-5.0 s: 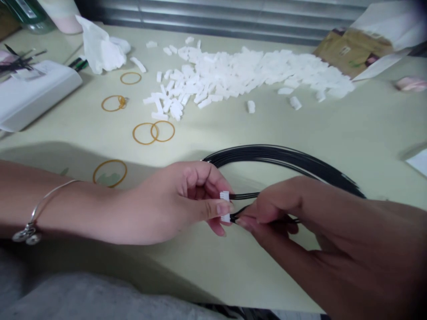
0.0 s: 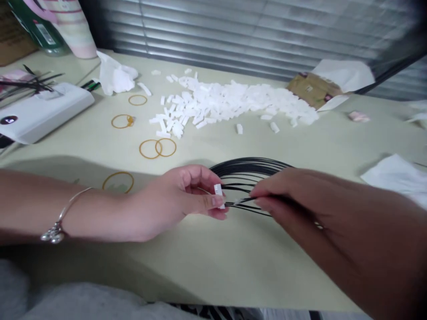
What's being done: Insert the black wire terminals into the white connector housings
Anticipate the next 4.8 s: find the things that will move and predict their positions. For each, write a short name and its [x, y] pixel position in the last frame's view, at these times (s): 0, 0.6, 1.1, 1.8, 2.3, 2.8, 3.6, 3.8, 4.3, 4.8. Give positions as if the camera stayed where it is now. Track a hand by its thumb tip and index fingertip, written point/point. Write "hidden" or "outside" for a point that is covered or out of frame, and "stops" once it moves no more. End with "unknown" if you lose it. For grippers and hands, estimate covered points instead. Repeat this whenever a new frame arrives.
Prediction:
black wires with metal terminals: [260, 196] [245, 204] [245, 205] [243, 206] stops
left hand: [227, 199]/[219, 186] [226, 200]/[222, 188] [226, 201]/[225, 190] [227, 202]/[224, 191] [227, 203]/[224, 191] stops
right hand: [274, 198]/[265, 202] [248, 202]/[249, 215] [257, 201]/[249, 217] [258, 197]/[245, 221] [252, 202]/[241, 217] unknown

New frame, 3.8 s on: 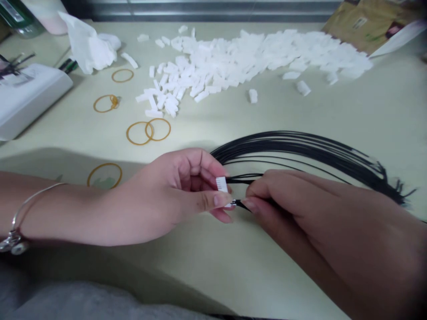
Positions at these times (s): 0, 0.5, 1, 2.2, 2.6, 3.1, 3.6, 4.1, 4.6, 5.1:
white connector housing with black wires: [223, 192] [224, 191] [223, 193] [223, 195] [221, 195] [231, 190] [229, 192] [231, 206] [230, 189] [229, 188]
black wires with metal terminals: [251, 203] [250, 204] [251, 205] [249, 206] [245, 208] [255, 200] [256, 201] [261, 209] [269, 195] [266, 195]
left hand: [232, 198]/[226, 186] [229, 198]/[225, 185] [229, 199]/[227, 187] [229, 202]/[226, 191] [229, 201]/[225, 190] [234, 203]/[234, 186] [235, 213]/[244, 209] [238, 227]/[245, 224] [237, 207]/[242, 201] [236, 207]/[242, 201]
right hand: [257, 207]/[269, 232] [258, 203]/[254, 218] [267, 207]/[253, 224] [263, 208]/[247, 229] [257, 211]/[247, 231] [265, 191]/[259, 212] [263, 193]/[255, 223] [256, 202]/[251, 228] [277, 191]/[255, 208] [276, 187]/[254, 207]

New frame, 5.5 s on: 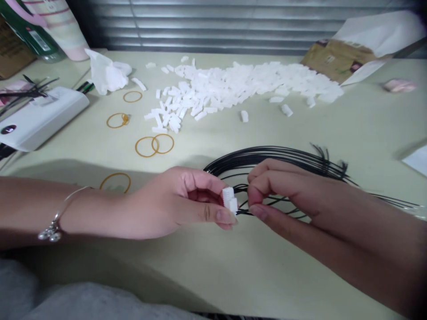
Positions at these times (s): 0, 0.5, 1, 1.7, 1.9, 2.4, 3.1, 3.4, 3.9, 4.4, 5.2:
white connector housing with black wires: [230, 201] [229, 201] [230, 201] [229, 203] [233, 210] [245, 313] outside hidden hidden hidden hidden
small white connector housing: [287, 110] [287, 110] [287, 110] [287, 110] [287, 110] [287, 110] [287, 110] [270, 138] [239, 189] [230, 233] [214, 306]
black wires with metal terminals: [259, 206] [256, 202] [257, 202] [256, 207] [279, 208] hidden hidden hidden hidden hidden hidden
left hand: [234, 219]/[242, 216] [234, 217]/[239, 215] [235, 216]/[239, 214] [237, 219]/[243, 217] [240, 232]/[246, 229] unknown
right hand: [256, 206]/[260, 214] [253, 193]/[253, 208] [268, 197]/[266, 213] [255, 195]/[264, 218] [253, 224]/[244, 190] unknown

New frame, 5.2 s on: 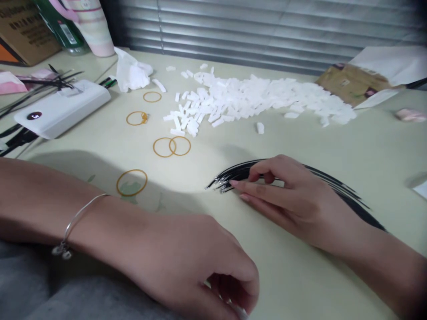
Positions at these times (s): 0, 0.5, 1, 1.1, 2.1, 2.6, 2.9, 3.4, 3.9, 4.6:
small white connector housing: [243, 313] [243, 313] hidden hidden hidden [243, 313] [258, 274] [240, 217] stops
pair of black wires: hidden hidden hidden hidden [280, 184] [283, 195] [297, 188] [313, 212] [313, 220] [310, 224]
left hand: outside outside/[244, 319] outside outside outside/[243, 317] outside/[247, 318] [268, 296]/[264, 281] [258, 226]/[259, 219] [255, 228]/[258, 221] [259, 233]/[261, 232]
right hand: [249, 195]/[237, 191] [252, 201]/[232, 197] [254, 199]/[234, 199] [252, 201]/[232, 200] [249, 205]/[232, 202] [238, 198]/[233, 202] [281, 193]/[267, 195] [287, 204]/[274, 225] [282, 219]/[279, 243] [276, 223]/[277, 248]

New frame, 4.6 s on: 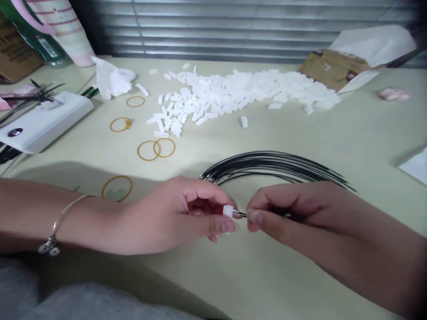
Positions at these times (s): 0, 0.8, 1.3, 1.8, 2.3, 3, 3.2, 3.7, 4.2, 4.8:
small white connector housing: [228, 215] [226, 214] [224, 216] [226, 214] [223, 204] [225, 207] [225, 208] [226, 208] [226, 209] [223, 213]
pair of black wires: [284, 213] [282, 213] [279, 216] [296, 218] [273, 204] [258, 201] [252, 201] [249, 201] [247, 205] [238, 206]
black wire with metal terminal: hidden hidden hidden hidden hidden [289, 207] [286, 206] [283, 208] [283, 213] [275, 215]
left hand: [236, 228]/[238, 226] [234, 218]/[231, 230] [233, 221]/[228, 230] [237, 219]/[232, 228] [231, 204]/[235, 217] [232, 211]/[236, 221] [234, 210]/[237, 220] [234, 211]/[237, 220] [233, 213]/[233, 223] [235, 216]/[229, 229]
right hand: [253, 216]/[256, 240] [254, 216]/[257, 238] [246, 215]/[246, 237] unknown

